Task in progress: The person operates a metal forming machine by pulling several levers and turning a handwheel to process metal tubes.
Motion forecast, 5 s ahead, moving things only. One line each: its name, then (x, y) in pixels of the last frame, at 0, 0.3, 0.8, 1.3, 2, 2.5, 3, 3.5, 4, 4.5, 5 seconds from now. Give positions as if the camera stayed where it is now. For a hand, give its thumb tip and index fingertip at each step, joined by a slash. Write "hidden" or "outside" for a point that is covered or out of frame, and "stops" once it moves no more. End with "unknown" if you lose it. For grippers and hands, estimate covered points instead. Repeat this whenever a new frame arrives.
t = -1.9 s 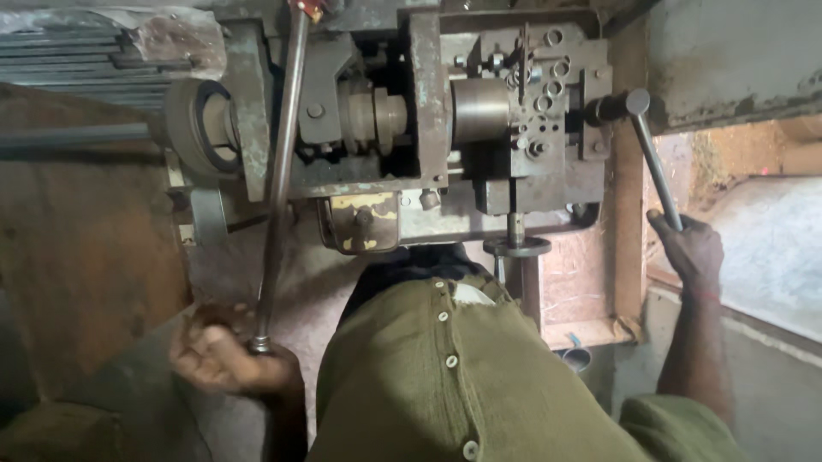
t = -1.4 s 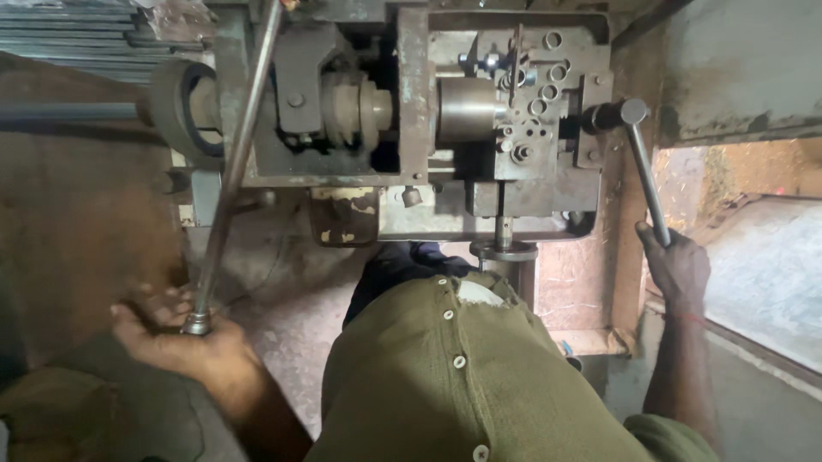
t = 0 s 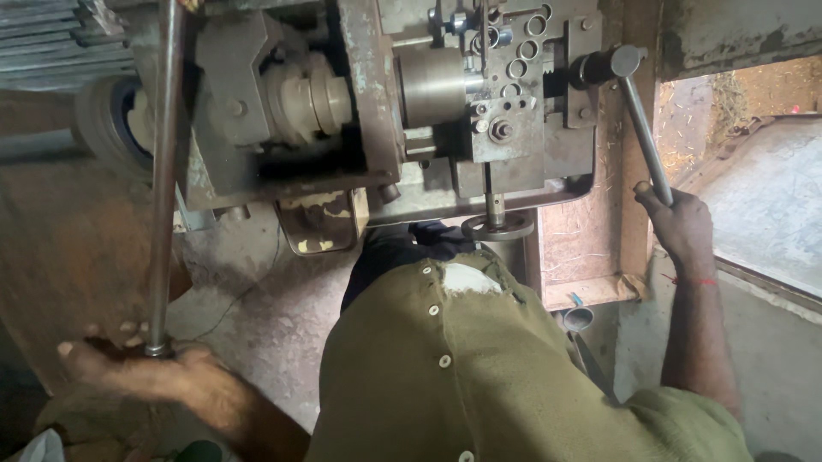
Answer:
long steel lever with red cloth tie: (164, 173) (167, 175) (177, 187) (189, 183) (211, 189) (199, 297) (199, 297) (199, 297) (199, 297) (210, 220) (178, 227)
short steel lever with round hub: (646, 145) (653, 147) (647, 168) (665, 175) (658, 182) stops
left hand: (74, 349)/(88, 331) (147, 353)/(79, 349) (54, 377)/(65, 349) (70, 361)/(79, 351) (267, 335)/(156, 276) (142, 435)/outside outside outside (314, 366)/(217, 355) (205, 378)/(204, 345) (128, 408)/(100, 400)
right hand: (638, 188)/(650, 203) (645, 186)/(658, 198) (639, 195)/(657, 213) (640, 194)/(684, 174) unknown

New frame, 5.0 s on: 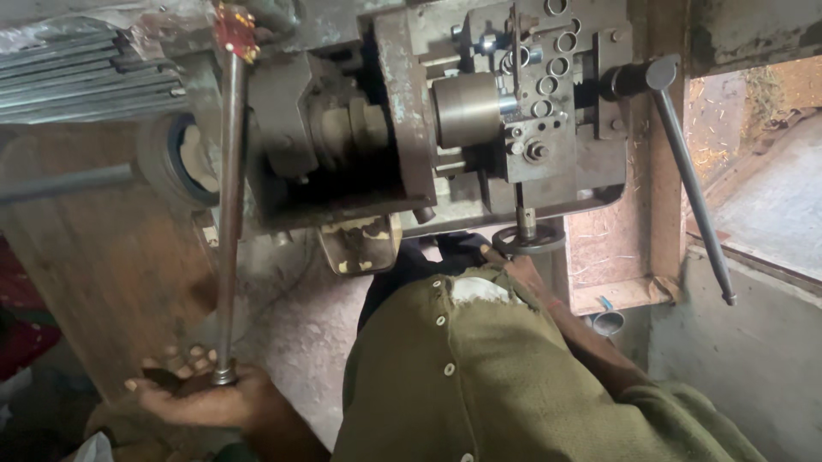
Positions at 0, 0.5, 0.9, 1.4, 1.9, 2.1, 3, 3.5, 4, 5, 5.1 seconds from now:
long steel lever with red cloth tie: (230, 205) (228, 211) (213, 203) (210, 190) (226, 172) (226, 186) (225, 175) (226, 178) (225, 181) (232, 161) (237, 148)
left hand: (174, 373)/(149, 365) (115, 394)/(128, 365) (119, 371)/(118, 358) (117, 365)/(99, 351) (162, 317)/(118, 319) (104, 346)/(113, 333) (145, 330)/(116, 324) (121, 342)/(109, 331) (112, 335)/(124, 326) (144, 309)/(127, 304) (163, 296)/(136, 294)
right hand: (483, 249)/(486, 254) (488, 254)/(491, 261) (501, 262)/(501, 266) (489, 247)/(491, 242) (551, 253)/(553, 250) (517, 251)/(519, 243) (536, 266)/(533, 268) (553, 256)/(550, 251) (505, 258)/(500, 250) (580, 244)/(542, 246) (581, 245)/(542, 251)

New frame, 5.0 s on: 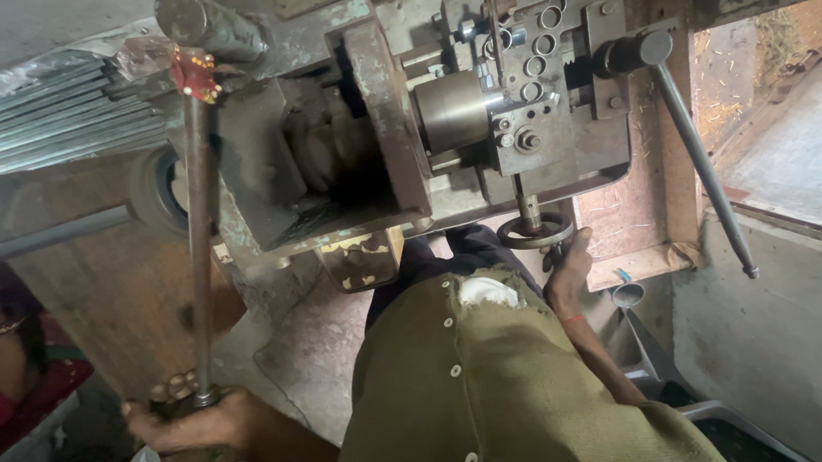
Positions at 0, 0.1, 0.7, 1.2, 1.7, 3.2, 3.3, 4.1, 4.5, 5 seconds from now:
left hand: (154, 396)/(136, 395) (167, 387)/(140, 397) (116, 412)/(134, 398) (179, 400)/(135, 401) (132, 427)/(136, 399) (130, 415)/(121, 403) (133, 412)/(120, 401) (131, 421)/(121, 403) (130, 420)/(125, 403) (146, 412)/(128, 405)
right hand: (590, 232)/(550, 232) (592, 231)/(551, 236) (596, 223)/(552, 240) (513, 244)/(517, 249) (508, 249)/(509, 241) (585, 235)/(547, 253) (589, 230)/(552, 255) (533, 236)/(531, 253) (543, 250)/(543, 255) (511, 237)/(511, 224)

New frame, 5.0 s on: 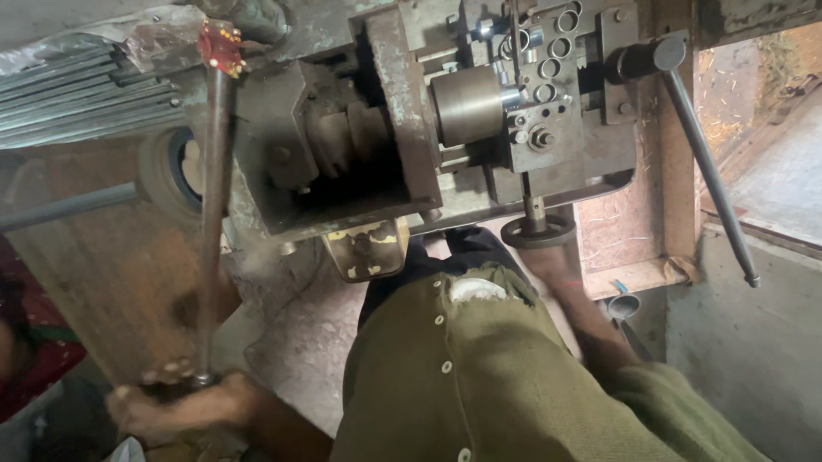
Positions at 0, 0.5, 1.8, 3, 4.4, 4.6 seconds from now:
left hand: (138, 390)/(120, 382) (112, 403)/(104, 382) (154, 376)/(121, 380) (134, 400)/(114, 384) (144, 388)/(117, 379) (158, 374)/(125, 380)
right hand: (511, 239)/(511, 226) (510, 252)/(505, 254) (503, 242)/(505, 236) (509, 254)/(507, 261) (533, 241)/(533, 239) (522, 262)/(523, 269)

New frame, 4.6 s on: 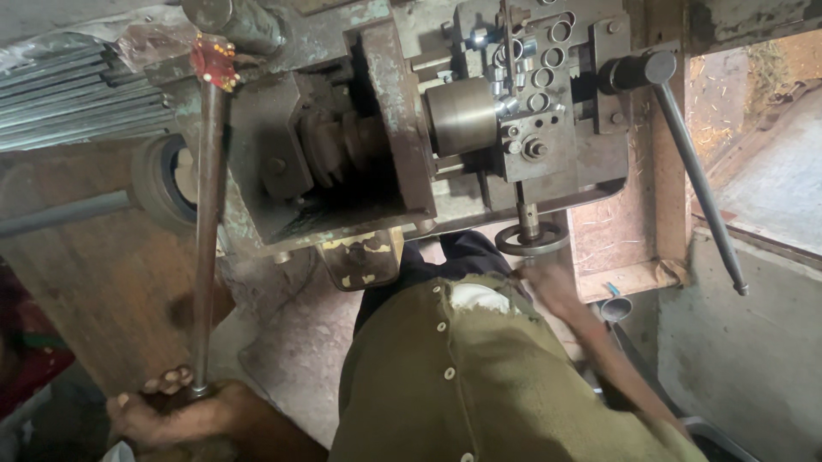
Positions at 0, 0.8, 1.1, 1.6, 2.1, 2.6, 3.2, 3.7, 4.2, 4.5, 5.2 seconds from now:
left hand: (155, 386)/(122, 393) (153, 388)/(119, 401) (151, 400)/(123, 402) (156, 385)/(125, 395) (152, 386)/(121, 393) (180, 395)/(135, 411) (141, 402)/(119, 393) (147, 406)/(124, 393) (158, 393)/(131, 393) (156, 394)/(130, 391) (183, 377)/(140, 402)
right hand: (519, 265)/(520, 271) (539, 247)/(536, 245) (554, 244)/(534, 249) (585, 233)/(553, 257) (503, 242)/(506, 234) (519, 241)/(516, 239) (518, 245)/(516, 238) (578, 239)/(545, 258) (592, 232)/(558, 259) (501, 248)/(510, 244) (525, 243)/(525, 235)

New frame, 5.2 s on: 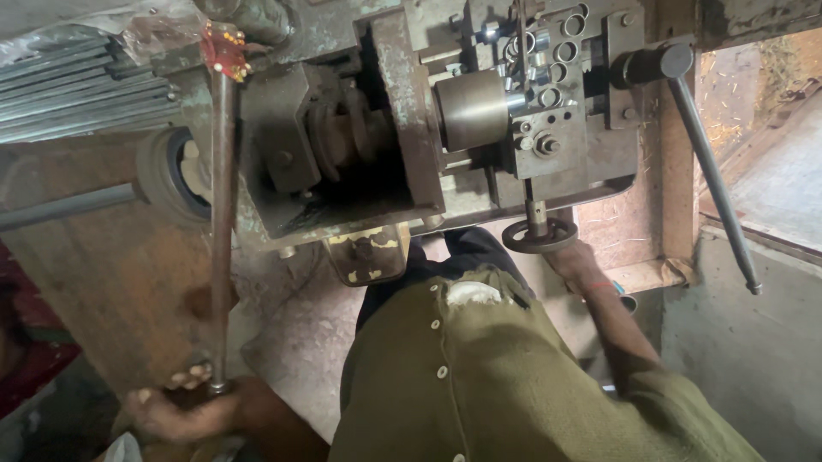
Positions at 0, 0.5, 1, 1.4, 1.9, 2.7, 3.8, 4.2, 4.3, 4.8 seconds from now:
left hand: (186, 368)/(143, 393) (148, 386)/(117, 388) (151, 397)/(130, 381) (154, 392)/(132, 382) (128, 414)/(117, 378) (162, 391)/(125, 385) (129, 403)/(120, 379) (147, 393)/(126, 377) (158, 386)/(126, 380) (164, 383)/(131, 384)
right hand: (531, 240)/(531, 232) (512, 246)/(516, 238) (593, 233)/(557, 249) (597, 227)/(563, 257) (542, 237)/(536, 239) (553, 254)/(544, 253) (589, 229)/(560, 258) (538, 241)/(538, 244) (558, 248)/(551, 258) (515, 245)/(514, 239)

